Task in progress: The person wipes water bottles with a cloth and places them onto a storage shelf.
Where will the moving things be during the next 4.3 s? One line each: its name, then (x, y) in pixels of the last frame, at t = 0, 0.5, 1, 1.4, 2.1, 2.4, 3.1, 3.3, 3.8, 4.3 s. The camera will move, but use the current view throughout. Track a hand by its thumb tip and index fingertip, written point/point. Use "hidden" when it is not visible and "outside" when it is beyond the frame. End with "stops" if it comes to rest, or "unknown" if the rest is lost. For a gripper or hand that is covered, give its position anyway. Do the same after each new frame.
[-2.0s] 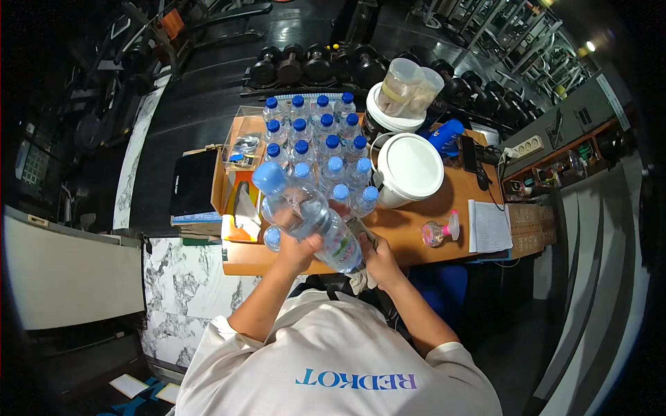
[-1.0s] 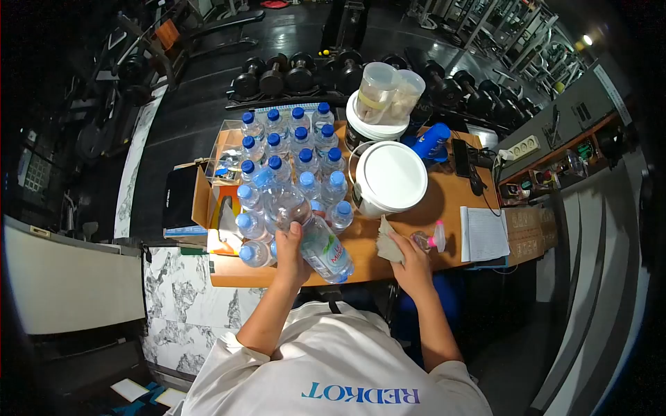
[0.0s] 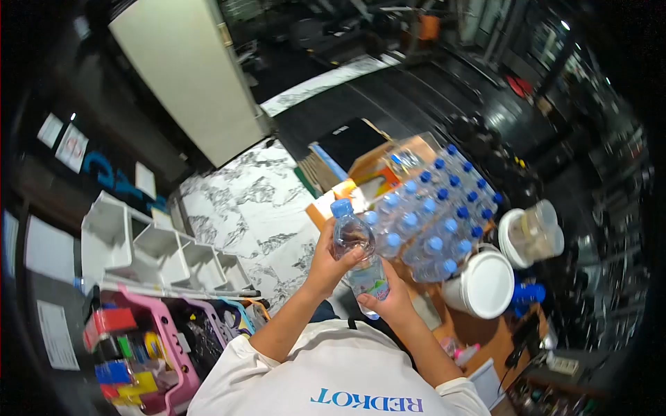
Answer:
clear water bottle with light blue cap: (360, 260) (273, 216) (203, 210) (117, 225) (105, 279) (111, 285) (111, 283) (113, 283) (110, 292) (110, 292)
left hand: (362, 248)/(352, 215) (198, 182)/(214, 168) (136, 186)/(143, 183) (75, 180)/(67, 195) (71, 249)/(66, 258) (76, 259)/(72, 268) (77, 254)/(73, 265) (77, 250)/(71, 259) (117, 149)/(112, 151) (212, 151)/(217, 150)
right hand: (359, 295)/(372, 255) (240, 251)/(248, 205) (166, 223)/(170, 200) (104, 213)/(94, 201) (95, 266)/(85, 256) (101, 272)/(93, 264) (94, 257)/(86, 252) (91, 244)/(84, 243) (132, 146)/(131, 149) (220, 127)/(220, 128)

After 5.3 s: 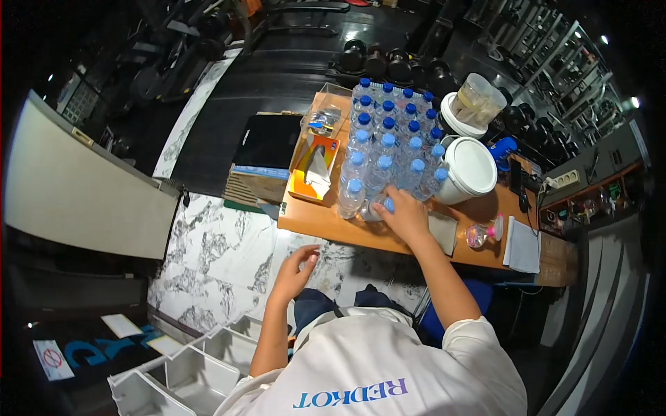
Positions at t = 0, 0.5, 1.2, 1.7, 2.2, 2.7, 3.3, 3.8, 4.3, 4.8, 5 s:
clear water bottle with light blue cap: (379, 209) (414, 255) (375, 230) (361, 231) (371, 238) (387, 232) (427, 218) (446, 220) (427, 193) (417, 171) (430, 181)
grey-beige wiping cloth: (442, 232) (442, 232) (439, 229) (434, 253) (462, 224) (410, 240) (442, 239) (459, 179) (457, 141) (463, 197) (508, 187)
left hand: (314, 253)/(314, 243) (411, 275)/(414, 247) (362, 214)/(386, 227) (354, 213)/(372, 231) (367, 221)/(382, 237) (376, 214)/(397, 226) (423, 210)/(430, 208) (443, 213)/(443, 205) (402, 185)/(436, 204) (405, 157)/(419, 183) (423, 184)/(429, 187)
right hand: (379, 205)/(390, 193) (422, 220)/(426, 216) (443, 232)/(443, 227) (460, 245)/(453, 233) (468, 224)/(467, 210) (421, 251)/(418, 231) (456, 253)/(448, 234) (471, 192)/(470, 167) (457, 143)/(458, 117) (475, 189)/(477, 181) (495, 176)/(503, 170)

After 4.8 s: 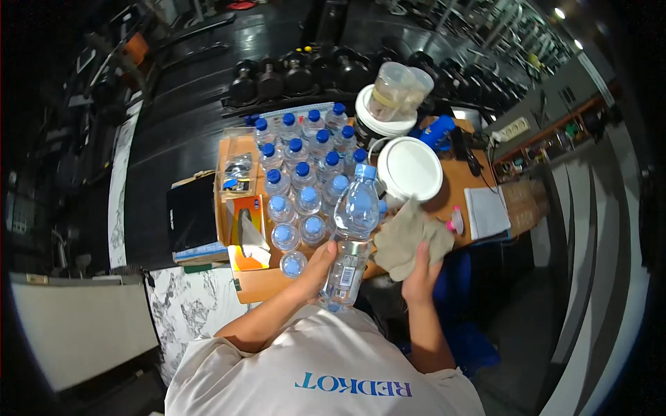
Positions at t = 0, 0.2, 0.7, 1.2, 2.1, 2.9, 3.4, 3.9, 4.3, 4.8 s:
clear water bottle with light blue cap: (351, 240) (368, 250) (370, 271) (406, 260) (395, 236) (402, 214) (402, 220) (384, 219) (421, 231) (427, 216)
grey-beige wiping cloth: (410, 239) (462, 221) (383, 267) (464, 254) (456, 200) (464, 182) (483, 162) (447, 170) (464, 166) (514, 151)
left hand: (331, 239)/(356, 244) (360, 272)/(369, 247) (367, 295)/(374, 260) (408, 273)/(405, 250) (387, 245)/(393, 221) (390, 221)/(385, 196) (401, 225)/(406, 215) (396, 242)/(367, 205) (422, 265)/(406, 213) (414, 232)/(425, 219)
right hand: (422, 240)/(422, 221) (443, 228)/(453, 209) (378, 291)/(374, 276) (483, 248)/(452, 243) (456, 209)/(449, 187) (483, 191)/(466, 169) (475, 184)/(464, 161) (460, 177)/(448, 160) (467, 168)/(459, 155) (493, 167)/(487, 140)

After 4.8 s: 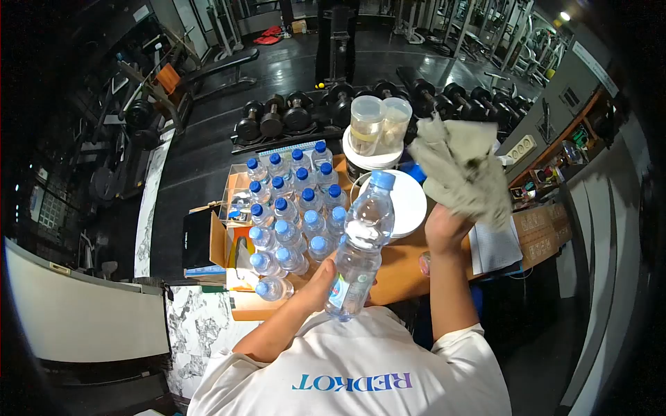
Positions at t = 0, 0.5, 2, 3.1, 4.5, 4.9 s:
clear water bottle with light blue cap: (360, 249) (335, 242) (363, 246) (419, 264) (329, 235) (351, 249)
grey-beige wiping cloth: (462, 170) (398, 226) (454, 171) (448, 201) (377, 280) (433, 262)
left hand: (329, 263)/(369, 253) (316, 253)/(331, 238) (347, 281)/(368, 255) (409, 300)/(406, 253) (304, 236)/(341, 245) (322, 234)/(356, 250)
right hand: (431, 193)/(429, 163) (394, 237)/(388, 211) (443, 193)/(427, 163) (442, 199)/(442, 188) (380, 285)/(380, 262) (431, 264)/(440, 244)

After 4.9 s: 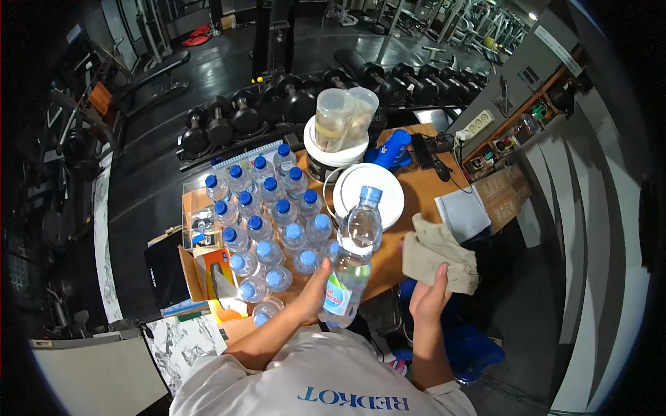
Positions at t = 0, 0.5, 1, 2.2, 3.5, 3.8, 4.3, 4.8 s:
clear water bottle with light blue cap: (352, 260) (297, 234) (347, 229) (385, 253) (333, 220) (378, 213) (375, 260) (309, 240)
grey-beige wiping cloth: (438, 257) (349, 295) (354, 260) (366, 210) (405, 205) (357, 241) (399, 248) (331, 272)
left hand: (321, 253)/(354, 259) (268, 236)/(305, 235) (320, 233)/(350, 234) (383, 304)/(383, 267) (331, 267)/(327, 233) (402, 270)/(357, 233) (373, 265)/(376, 219) (292, 240)/(330, 217)
right hand: (440, 261)/(440, 237) (347, 300)/(336, 283) (364, 271)/(362, 239) (409, 197)/(382, 192) (423, 197)/(398, 187) (400, 213)/(366, 214) (395, 260)/(375, 245) (350, 285)/(340, 258)

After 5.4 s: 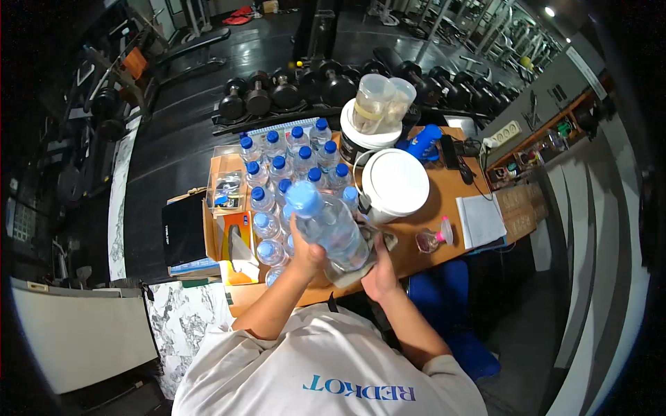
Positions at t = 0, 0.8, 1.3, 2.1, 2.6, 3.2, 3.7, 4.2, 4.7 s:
clear water bottle with light blue cap: (331, 229) (296, 201) (283, 216) (334, 225) (310, 208) (348, 205) (343, 211) (338, 213) (429, 180)
grey-beige wiping cloth: (359, 260) (303, 250) (356, 260) (448, 192) (368, 257) (370, 252) (413, 166) (399, 240) (433, 226)
left hand: (314, 243)/(324, 189) (279, 203)/(312, 199) (244, 213)/(273, 179) (307, 210)/(345, 209) (267, 189)/(320, 190) (353, 229)/(336, 173) (321, 215)/(333, 180) (315, 224)/(318, 187) (441, 201)/(403, 164)
right hand: (381, 232)/(363, 222) (312, 272)/(295, 247) (370, 240)/(355, 231) (432, 215)/(429, 173) (371, 262)/(358, 252) (375, 212)/(362, 212) (412, 186)/(400, 156) (406, 250)/(395, 241) (432, 193)/(417, 194)

